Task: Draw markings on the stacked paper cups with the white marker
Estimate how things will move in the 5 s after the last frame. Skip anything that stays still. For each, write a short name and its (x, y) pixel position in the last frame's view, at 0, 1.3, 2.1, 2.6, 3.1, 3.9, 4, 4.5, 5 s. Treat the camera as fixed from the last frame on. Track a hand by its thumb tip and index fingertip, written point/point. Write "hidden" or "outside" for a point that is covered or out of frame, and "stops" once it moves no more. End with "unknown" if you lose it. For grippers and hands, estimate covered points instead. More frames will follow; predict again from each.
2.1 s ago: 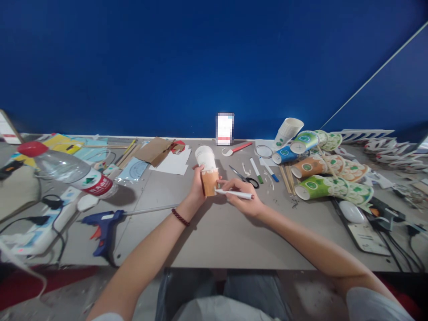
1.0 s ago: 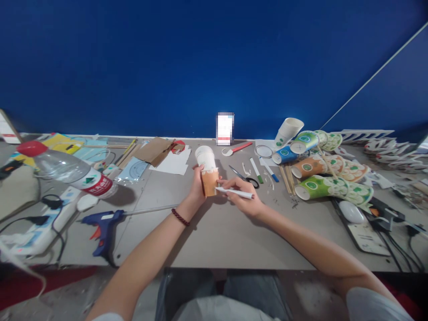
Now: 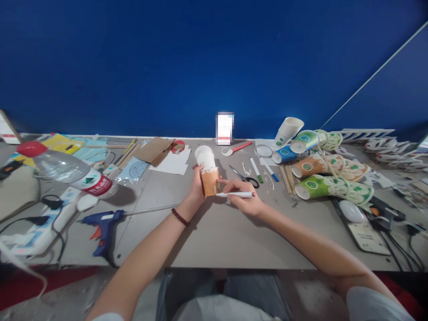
white marker: (236, 194) (236, 192) (235, 194) (236, 193) (236, 193) (237, 192) (237, 193) (243, 183) (251, 174)
left hand: (203, 164)/(215, 169) (203, 165)/(215, 168) (203, 164)/(214, 167) (203, 164)/(214, 167) (203, 164)/(214, 168) (203, 164)/(215, 168) (203, 164)/(215, 169) (203, 163)/(217, 167) (213, 164)/(217, 166)
right hand: (228, 195)/(227, 196) (227, 194)/(226, 192) (227, 195)/(226, 195) (228, 195)/(227, 195) (227, 195)/(227, 194) (228, 193)/(227, 192) (229, 195)/(228, 195) (237, 179)/(234, 176) (241, 172)/(240, 168)

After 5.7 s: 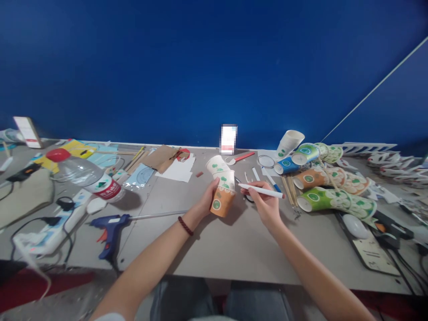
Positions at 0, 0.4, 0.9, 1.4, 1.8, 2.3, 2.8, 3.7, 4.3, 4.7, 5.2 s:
white marker: (260, 190) (254, 192) (254, 190) (254, 193) (253, 193) (252, 193) (251, 193) (253, 193) (254, 192) stops
left hand: (220, 176)/(230, 183) (227, 184)/(228, 183) stops
right hand: (249, 186)/(248, 186) (244, 190)/(241, 189) (244, 188)/(242, 189) (241, 190)/(240, 191) (240, 191)/(240, 192) (239, 192)/(238, 191) (238, 192)/(238, 191) (241, 190)/(239, 191) (243, 189)/(241, 190) stops

